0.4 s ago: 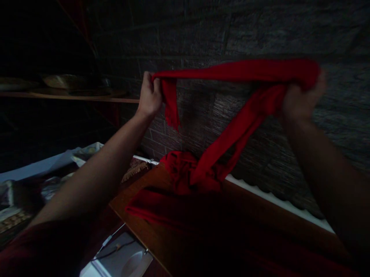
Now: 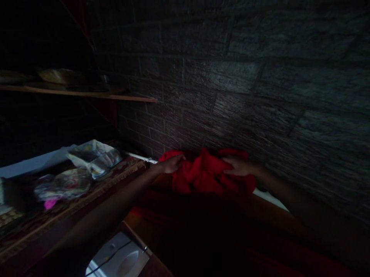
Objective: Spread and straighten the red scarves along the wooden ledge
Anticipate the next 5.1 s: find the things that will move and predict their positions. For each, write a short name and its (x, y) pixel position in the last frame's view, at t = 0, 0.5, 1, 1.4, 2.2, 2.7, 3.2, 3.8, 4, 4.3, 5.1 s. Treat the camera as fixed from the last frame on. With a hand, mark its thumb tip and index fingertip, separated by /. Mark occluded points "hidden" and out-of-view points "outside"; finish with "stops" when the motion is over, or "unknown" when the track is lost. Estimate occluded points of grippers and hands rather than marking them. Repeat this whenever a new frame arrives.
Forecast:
long folded red scarf: (217, 223) (217, 223) (217, 223) (217, 223) (217, 223) (217, 223) (239, 232) (246, 242) (247, 244) (249, 247) (249, 247)
left hand: (183, 163)/(187, 160) (185, 186)/(194, 171) (184, 169)/(187, 158) (194, 230)/(205, 199) (213, 227)/(220, 220) (207, 232)/(217, 224) (131, 206)/(137, 189) (123, 209)/(124, 191) (123, 210)/(125, 191) (130, 206)/(129, 187) (153, 202)/(162, 193)

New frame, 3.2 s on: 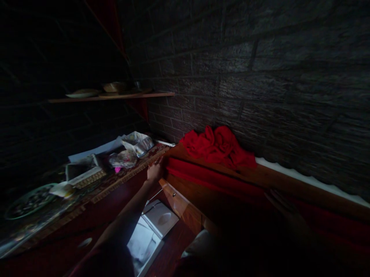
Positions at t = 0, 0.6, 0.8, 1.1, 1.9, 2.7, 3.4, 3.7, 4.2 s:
long folded red scarf: (243, 190) (243, 190) (243, 189) (242, 188) (242, 188) (235, 187) (235, 185) (235, 187) (239, 188)
left hand: (161, 167)/(164, 157) (157, 168)/(157, 159) (157, 169)/(157, 159) (161, 167)/(160, 156) (176, 167)/(182, 163) (181, 169)/(188, 169) (177, 168)/(184, 167) (179, 169)/(184, 166) (197, 175)/(199, 164)
right hand: (275, 209)/(266, 195) (283, 214)/(269, 200) (283, 216)/(270, 201) (294, 210)/(285, 200) (294, 198)/(293, 197) outside outside/(358, 216) outside/(356, 218) outside/(339, 237)

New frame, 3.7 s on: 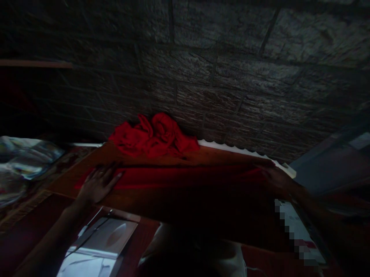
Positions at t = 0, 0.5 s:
left hand: (110, 179)/(121, 173) (135, 181)/(138, 166)
right hand: (262, 171)/(255, 168) (260, 198)/(248, 186)

